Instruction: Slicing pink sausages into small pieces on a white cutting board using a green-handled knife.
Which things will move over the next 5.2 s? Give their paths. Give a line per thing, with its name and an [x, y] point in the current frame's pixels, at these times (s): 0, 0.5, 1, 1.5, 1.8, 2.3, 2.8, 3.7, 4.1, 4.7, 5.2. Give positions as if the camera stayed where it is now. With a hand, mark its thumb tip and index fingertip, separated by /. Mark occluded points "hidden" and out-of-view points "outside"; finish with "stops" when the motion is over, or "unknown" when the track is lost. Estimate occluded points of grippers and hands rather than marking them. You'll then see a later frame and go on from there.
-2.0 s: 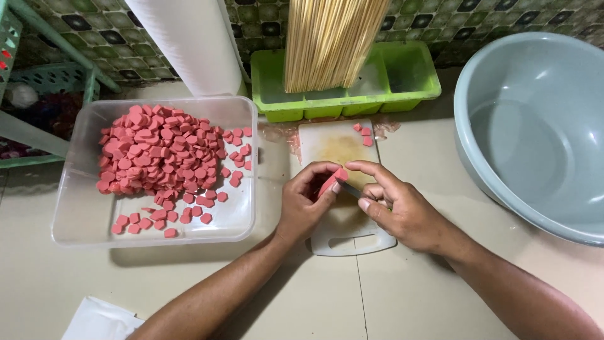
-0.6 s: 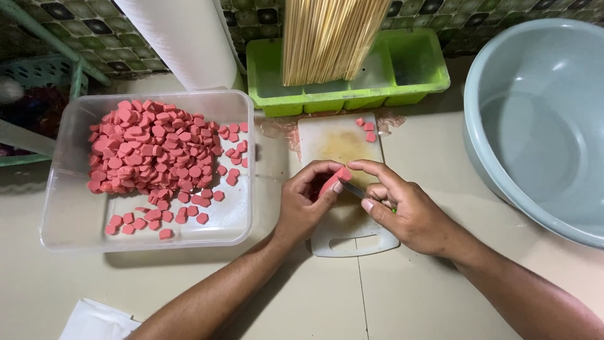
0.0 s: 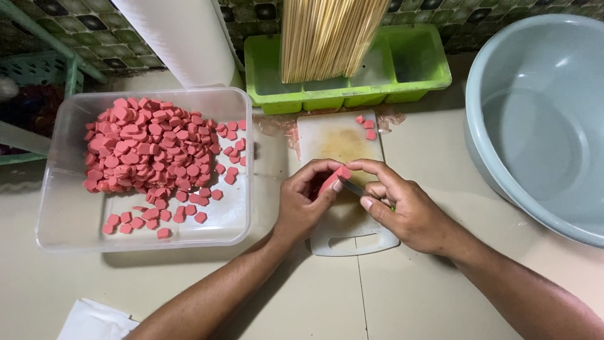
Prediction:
green-handled knife: [366, 195] [366, 192] [365, 190] [365, 188] [368, 171] [373, 134] [400, 144] [359, 189] stops
pink sausage slice: hidden hidden hidden [346, 174] [353, 158] [356, 123] [347, 120] stops
left hand: [342, 183]/[342, 167] [342, 182]/[342, 167] [344, 180]/[345, 169] [344, 181]/[344, 171] [340, 175]/[338, 160] [341, 179]/[335, 162] [340, 178]/[337, 159] [336, 177]/[332, 154] [332, 171]/[335, 157] [338, 174]/[340, 160] [337, 174]/[340, 159]
right hand: [370, 200]/[350, 166] [369, 197]/[349, 167] [367, 197]/[350, 169] [367, 192]/[349, 168] [372, 182]/[356, 156] [369, 143]/[364, 123] [367, 135]/[352, 118] [363, 197]/[346, 161] stops

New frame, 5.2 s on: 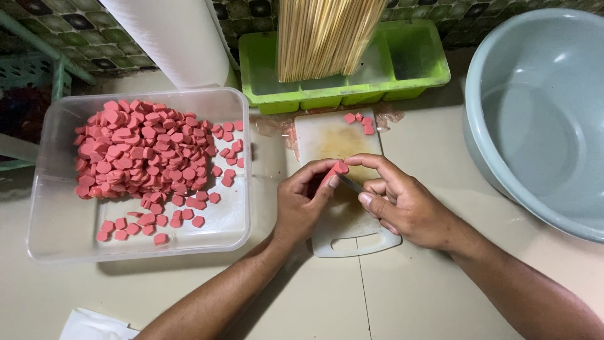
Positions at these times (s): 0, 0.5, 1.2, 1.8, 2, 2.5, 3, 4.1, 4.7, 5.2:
green-handled knife: [362, 190] [362, 190] [361, 188] [361, 185] [361, 184] [382, 150] [376, 140] [384, 129] [377, 148] [370, 174]
pink sausage slice: hidden hidden hidden hidden [343, 171] [366, 135] [360, 127] stops
left hand: [339, 175]/[341, 160] [339, 176]/[342, 161] [339, 176]/[343, 163] [340, 176]/[343, 165] [340, 178]/[344, 168] [338, 178]/[336, 160] [343, 182]/[341, 163] [340, 179]/[339, 159] [330, 170]/[336, 154] [332, 177]/[326, 149]
right hand: [363, 196]/[345, 163] [364, 196]/[346, 162] [364, 194]/[346, 161] [364, 190]/[349, 158] [364, 187]/[350, 156] [382, 162]/[376, 134] [375, 148]/[368, 125] [385, 136]/[377, 111] [380, 157]/[365, 137] [378, 184]/[358, 151]

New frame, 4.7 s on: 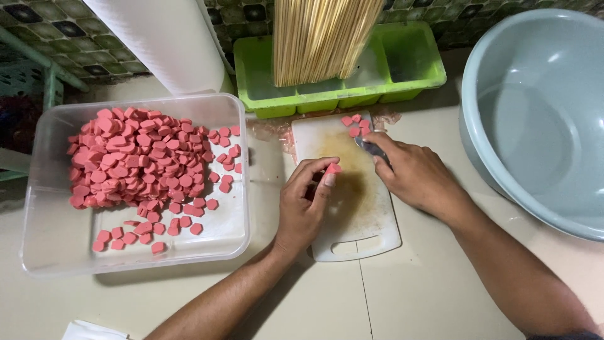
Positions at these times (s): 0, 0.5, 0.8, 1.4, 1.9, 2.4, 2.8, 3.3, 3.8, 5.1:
green-handled knife: [376, 151] [370, 178] [369, 209] [381, 221] [378, 206] [375, 204] [375, 203] [375, 201] [375, 200] [374, 179]
pink sausage: [328, 175] [327, 178] [332, 185] [346, 199] [341, 187] [339, 186] [341, 186] [341, 187] [342, 189] [330, 177]
left hand: [330, 174]/[335, 158] [332, 181]/[325, 154] [328, 190]/[331, 172] [353, 205]/[348, 185] [346, 191]/[344, 173] [346, 191]/[344, 173] [346, 190]/[345, 172] [348, 191]/[346, 174] [350, 192]/[350, 177] [343, 179]/[339, 160]
right hand: [379, 160]/[364, 139] [378, 188]/[358, 155] [380, 225]/[358, 184] [388, 233]/[363, 183] [382, 216]/[356, 170] [379, 214]/[354, 171] [379, 212]/[354, 170] [377, 211]/[354, 171] [376, 209]/[355, 175] [370, 186]/[359, 162]

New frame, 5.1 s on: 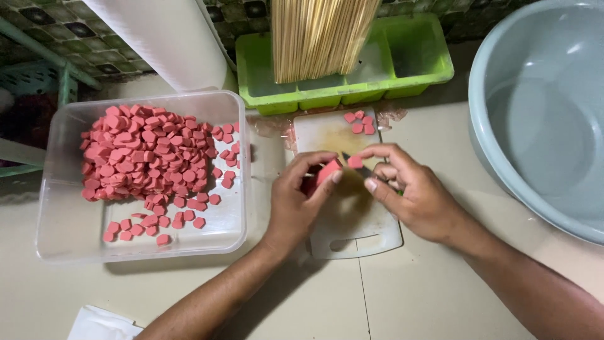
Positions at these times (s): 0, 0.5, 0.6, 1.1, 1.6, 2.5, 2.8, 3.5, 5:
green-handled knife: [371, 176] [358, 131] [354, 130] [352, 129] [350, 140] [355, 143] [365, 156] [374, 199] [368, 194]
pink sausage: [327, 173] [322, 165] [323, 164] [322, 164] [322, 163] [316, 160] [313, 161] [330, 179] [331, 175]
pink sausage slice: [355, 162] [340, 120] stops
left hand: [339, 175]/[336, 156] [325, 168]/[326, 153] [325, 168]/[325, 152] [326, 169]/[325, 153] [324, 169]/[324, 152] [323, 164]/[321, 145] [324, 164]/[320, 146] [328, 181]/[342, 164] [333, 179]/[339, 163]
right hand: [366, 182]/[356, 158] [354, 142]/[350, 121] [353, 138]/[348, 119] [356, 134]/[343, 113] [352, 156]/[337, 132] [353, 149]/[338, 124] [364, 168]/[344, 135] [371, 211]/[351, 162] [368, 203]/[343, 162]

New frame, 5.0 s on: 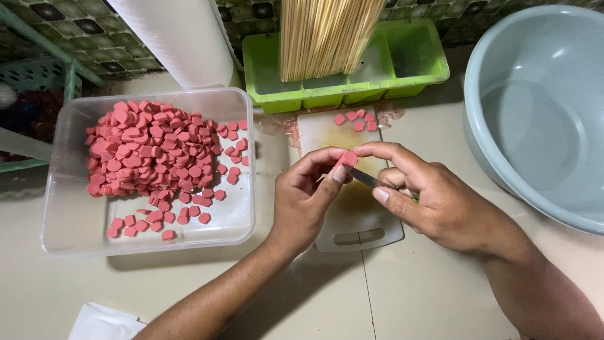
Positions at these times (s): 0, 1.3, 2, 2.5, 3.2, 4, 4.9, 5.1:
green-handled knife: [376, 183] [375, 178] [381, 145] [367, 134] [369, 128] [364, 181] stops
pink sausage: [341, 166] [342, 168] [324, 154] [325, 159] [321, 156] [335, 162] [334, 167] [334, 168]
pink sausage slice: hidden [350, 160] [362, 131] [352, 122] [346, 125] stops
left hand: [343, 169]/[348, 155] [345, 171]/[352, 161] [328, 153]/[329, 142] [335, 161]/[331, 145] [333, 158]/[329, 140] [336, 164]/[340, 146] [346, 174]/[346, 152] [346, 174]/[347, 151]
right hand: [376, 192]/[351, 153] [372, 185]/[353, 160] [379, 154]/[371, 131] [367, 143]/[360, 124] [376, 138]/[362, 114] [363, 192]/[346, 152] [370, 193]/[353, 154] [370, 193]/[352, 154]

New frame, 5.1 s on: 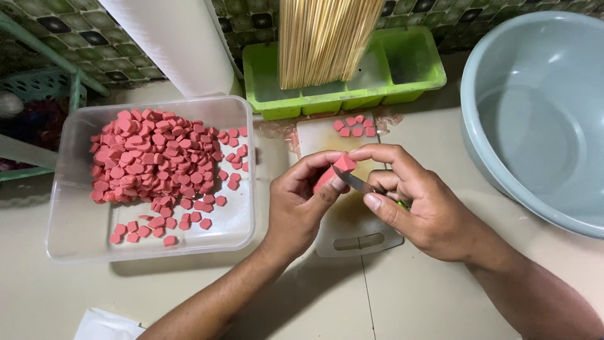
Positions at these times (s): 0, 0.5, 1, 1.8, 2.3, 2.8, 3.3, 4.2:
green-handled knife: [365, 188] [367, 186] [366, 186] [366, 183] [366, 183] [367, 181] [366, 164] [352, 135]
pink sausage: [331, 174] [334, 173] [333, 174] [333, 176] [334, 178] [333, 181] [327, 169] [322, 160]
pink sausage slice: hidden hidden hidden hidden [349, 167] [351, 168] [354, 154] [333, 129]
left hand: [342, 179]/[344, 157] [344, 179]/[346, 159] [342, 178]/[346, 162] [343, 180]/[347, 163] [345, 181]/[349, 165] [347, 182]/[352, 170] [339, 170]/[338, 151] [322, 165]/[324, 151]
right hand: [367, 198]/[349, 160] [367, 196]/[349, 154] [366, 195]/[350, 157] [366, 194]/[351, 157] [366, 192]/[352, 160] [364, 190]/[352, 164] [359, 173]/[352, 147] [346, 142]/[336, 128]

